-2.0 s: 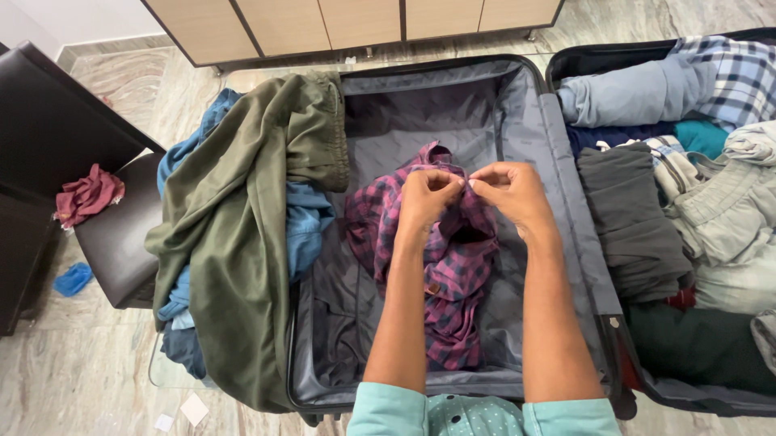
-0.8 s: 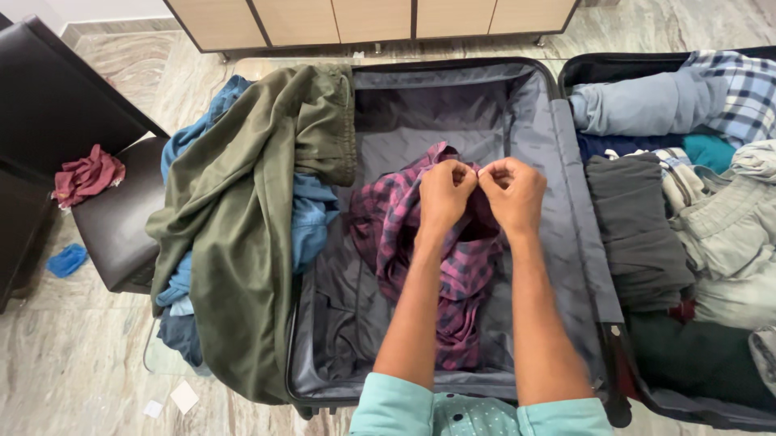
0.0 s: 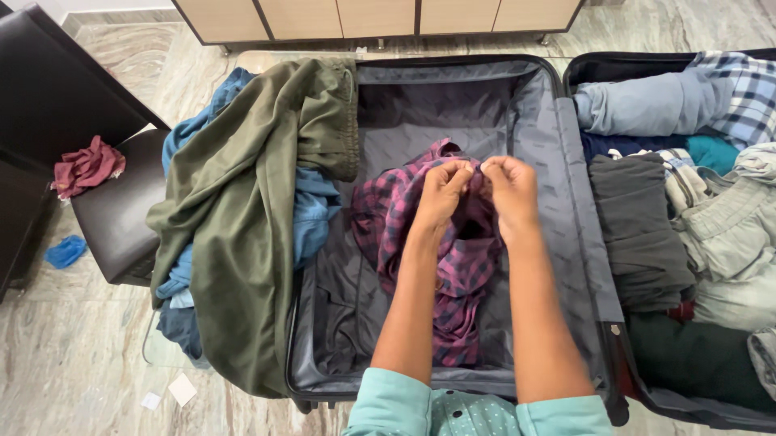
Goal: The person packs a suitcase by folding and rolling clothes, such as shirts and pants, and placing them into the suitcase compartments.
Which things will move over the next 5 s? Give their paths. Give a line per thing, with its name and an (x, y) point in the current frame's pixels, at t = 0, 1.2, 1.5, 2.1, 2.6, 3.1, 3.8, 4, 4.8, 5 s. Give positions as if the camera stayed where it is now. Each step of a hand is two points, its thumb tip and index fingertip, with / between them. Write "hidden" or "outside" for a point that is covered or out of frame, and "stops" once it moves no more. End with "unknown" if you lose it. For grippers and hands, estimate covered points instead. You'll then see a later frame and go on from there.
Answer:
left hand: (471, 168)/(475, 174) (474, 167)/(470, 159) (459, 166)/(458, 155) (457, 144)/(448, 142) (468, 165)/(457, 152) (480, 158)/(477, 151) stops
right hand: (486, 164)/(483, 167) (488, 173)/(504, 163) (497, 180)/(512, 171) (534, 153)/(533, 152) (507, 164)/(517, 133) (495, 164)/(505, 136) (497, 165)/(498, 163) (492, 166)/(490, 165) stops

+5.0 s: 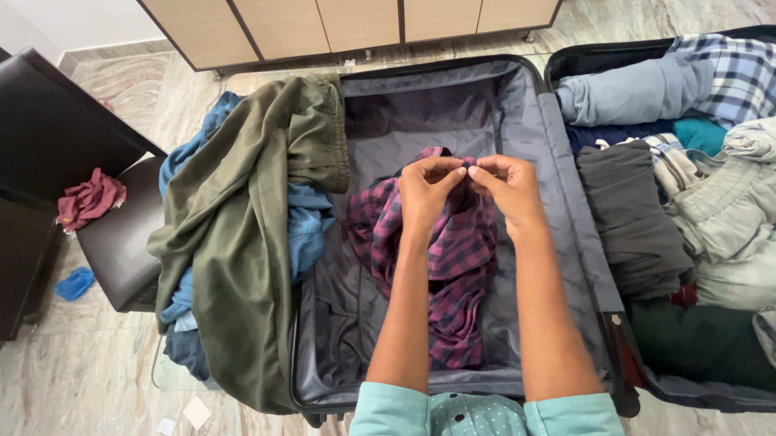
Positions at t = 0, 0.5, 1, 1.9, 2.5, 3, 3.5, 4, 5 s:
left hand: (462, 168)/(459, 161) (467, 169)/(462, 164) (463, 166)/(459, 160) (457, 166)/(457, 168) (453, 166)/(455, 167) (452, 170)/(453, 170) (455, 164)/(451, 165) (456, 166)/(461, 175) (450, 176)/(447, 149)
right hand: (474, 170)/(473, 168) (474, 170)/(474, 167) (475, 169)/(474, 164) (465, 173)/(470, 171) (462, 173)/(467, 170) (461, 178)/(466, 173) (463, 168)/(468, 169) (472, 170)/(469, 176) (493, 166)/(488, 161)

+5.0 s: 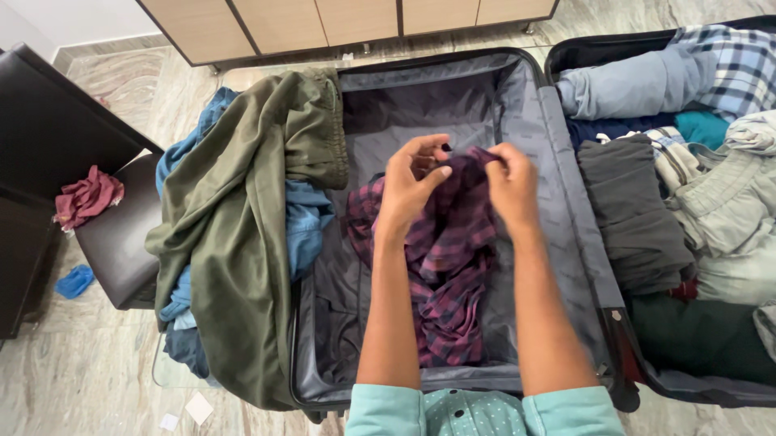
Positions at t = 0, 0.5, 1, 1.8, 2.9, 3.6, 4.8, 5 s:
pink and navy checked shirt: (436, 248) (439, 242) (450, 235) (441, 249) (447, 242) (441, 251) stops
left hand: (449, 170)/(446, 143) (422, 151)/(414, 155) (408, 138)/(403, 139) (430, 141)/(421, 142) (433, 158)/(430, 149) (467, 173)/(465, 175) (467, 163)/(466, 162) (465, 163)/(467, 161)
right hand: (493, 161)/(488, 155) (515, 168)/(511, 150) (550, 159)/(540, 161) (483, 180)/(491, 178) (538, 144)/(536, 142) (480, 171)/(482, 168) (482, 163)/(484, 157) (481, 166)/(482, 159)

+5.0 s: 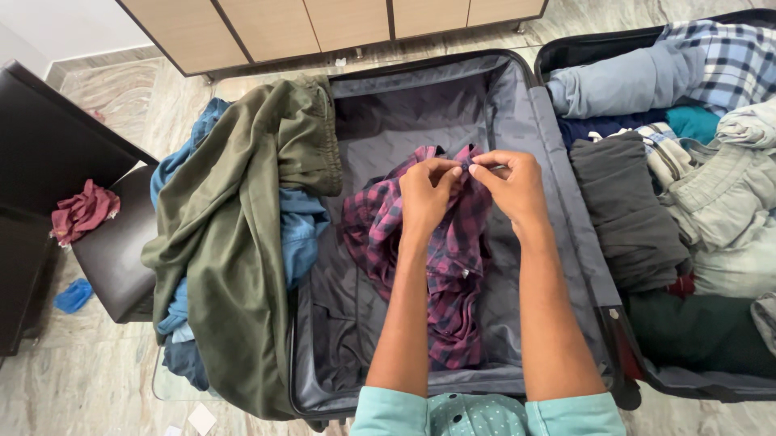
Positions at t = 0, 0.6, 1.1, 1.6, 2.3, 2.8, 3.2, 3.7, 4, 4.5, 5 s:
left hand: (457, 167)/(459, 165) (462, 176)/(462, 169) (459, 170)/(456, 167) (460, 171)/(455, 171) (453, 164)/(458, 168) (449, 166)/(453, 168) (458, 188)/(454, 172) (456, 213)/(445, 191) (460, 209)/(451, 196) (427, 168)/(426, 172) (423, 172)/(423, 158)
right hand: (473, 169)/(474, 163) (475, 174)/(476, 171) (469, 171)/(471, 173) (469, 171)/(469, 173) (458, 177)/(468, 166) (456, 185)/(463, 164) (471, 174)/(475, 167) (486, 191)/(479, 169) (496, 191)/(485, 163) (513, 176)/(512, 170) (518, 185)/(514, 165)

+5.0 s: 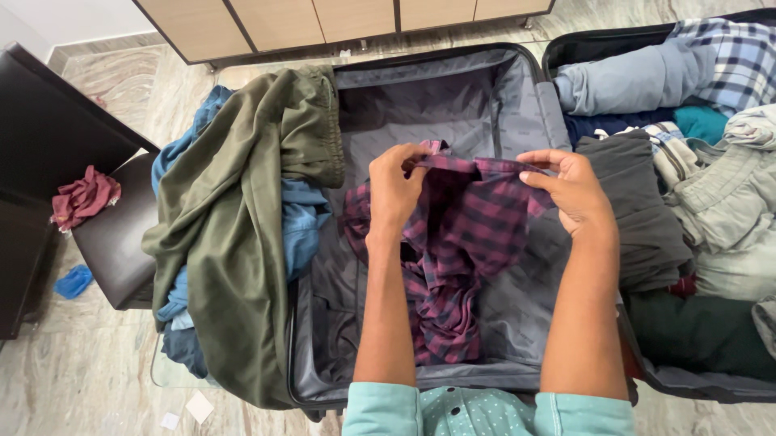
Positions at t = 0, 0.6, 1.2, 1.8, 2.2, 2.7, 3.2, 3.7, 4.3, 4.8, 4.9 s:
pink and navy checked shirt: (444, 243) (428, 255) (426, 254) (419, 258) (409, 255) (420, 242) (427, 208) (425, 223) (444, 154) (457, 187) (458, 201)
olive green pants: (236, 214) (236, 214) (236, 214) (213, 197) (212, 192) (219, 198) stops
left hand: (426, 165)/(427, 150) (428, 212)/(420, 206) (357, 203)/(350, 170) (228, 131)/(232, 122) (243, 145)/(246, 141) (416, 197)/(430, 179) (344, 110)/(346, 95) (381, 119)/(367, 68) (308, 32)/(310, 29) (295, 119)/(300, 114) (292, 134)/(308, 124)
right hand: (523, 180)/(519, 159) (481, 194)/(505, 181) (456, 219)/(477, 197) (444, 221)/(450, 206) (444, 207)/(456, 196) (454, 195)/(463, 179) (509, 250)/(514, 196) (460, 154)/(465, 162) (520, 21)/(531, 7) (599, 147)/(584, 136) (619, 204)/(607, 206)

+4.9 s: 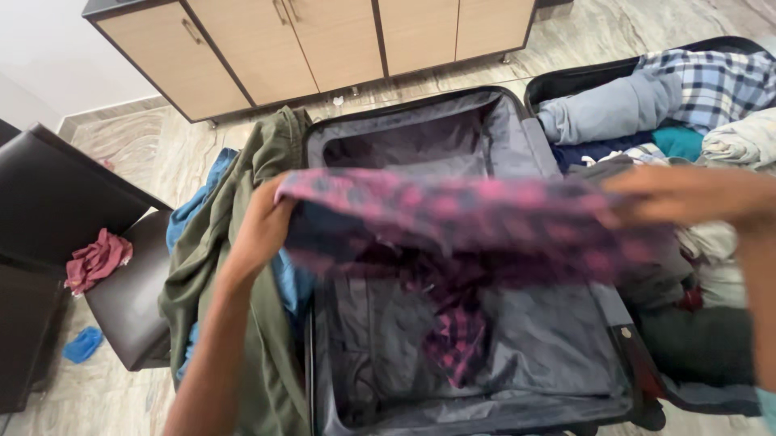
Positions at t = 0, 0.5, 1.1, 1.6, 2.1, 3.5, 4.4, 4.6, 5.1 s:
pink and navy checked shirt: (461, 236) (452, 238) (455, 234) (422, 229) (425, 251) (413, 236) (419, 235) (418, 241) (425, 241)
left hand: (300, 190)/(314, 179) (336, 122)/(312, 127) (340, 219)/(337, 196) (315, 158)/(320, 148) (346, 192)/(334, 180) (301, 191)/(325, 187) (317, 162)/(309, 158) (305, 154)/(303, 149) (352, 164)/(344, 147)
right hand: (615, 225)/(604, 228) (543, 92)/(561, 99) (602, 148)/(596, 132) (521, 120)/(521, 94) (425, 296)/(427, 276) (497, 160)/(501, 162) (399, 356)/(408, 339) (423, 380)/(424, 368) (446, 313)/(402, 360)

